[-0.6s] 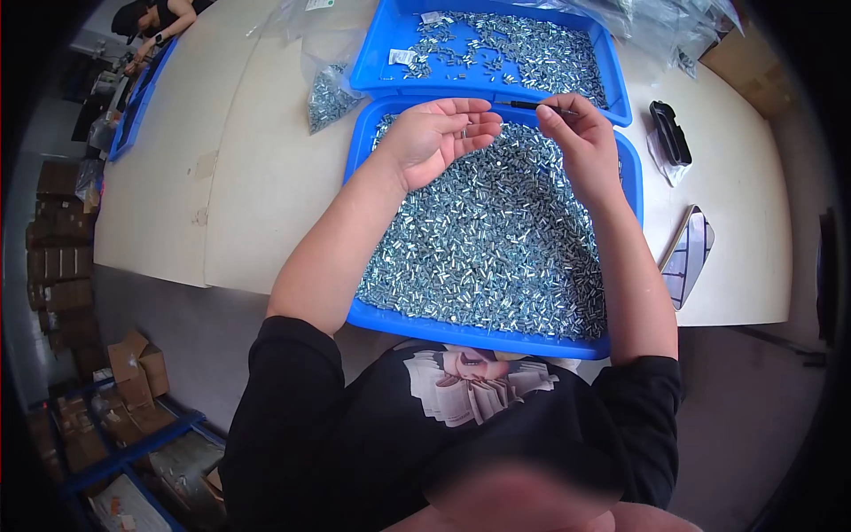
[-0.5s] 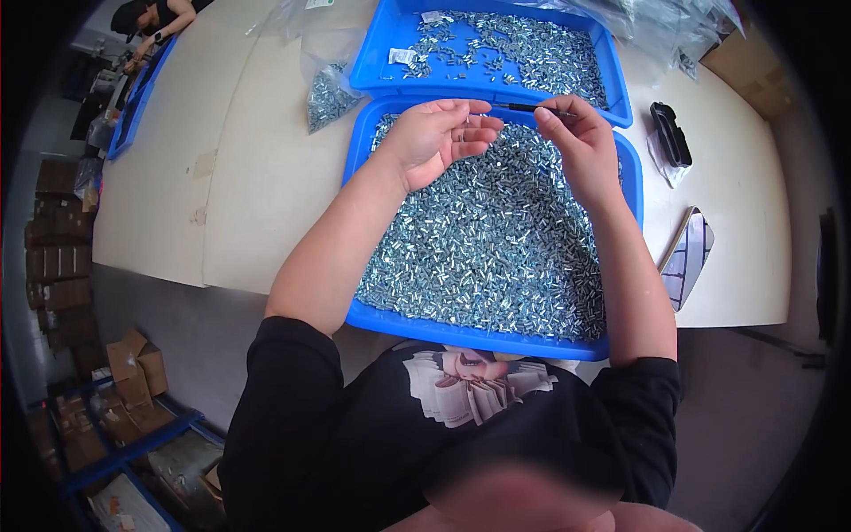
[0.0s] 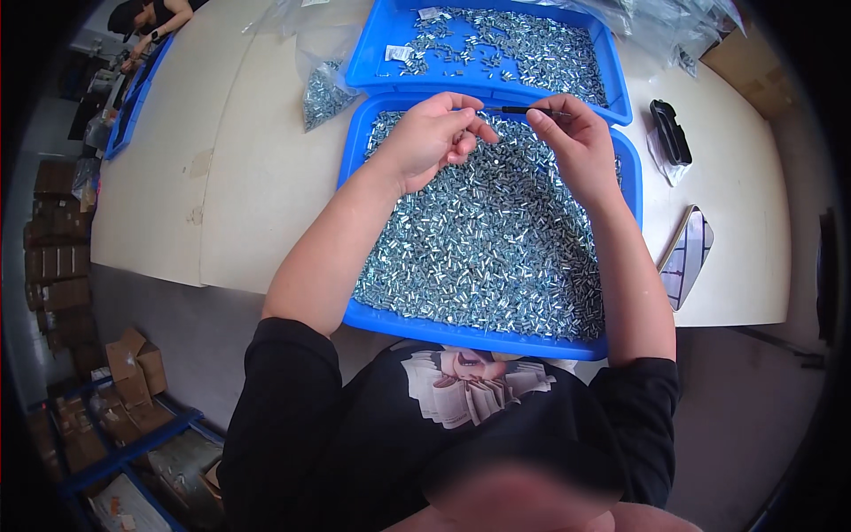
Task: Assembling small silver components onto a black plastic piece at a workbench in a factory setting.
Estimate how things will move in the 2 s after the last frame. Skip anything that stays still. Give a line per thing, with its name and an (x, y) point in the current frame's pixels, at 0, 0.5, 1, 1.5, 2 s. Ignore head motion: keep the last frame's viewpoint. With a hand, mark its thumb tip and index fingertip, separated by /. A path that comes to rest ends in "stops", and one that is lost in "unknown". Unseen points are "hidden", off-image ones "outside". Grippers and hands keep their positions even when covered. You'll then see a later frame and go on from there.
black rod with metal tip: (519, 110) (522, 124) (514, 134) stops
small silver component: (475, 113) (489, 126) (488, 135) stops
left hand: (473, 110)/(485, 110) (490, 137)/(476, 126) (488, 142)/(471, 134) stops
right hand: (531, 113)/(532, 112) (520, 130)/(527, 120) (517, 129)/(533, 145) (511, 127)/(521, 136) (514, 126)/(527, 152)

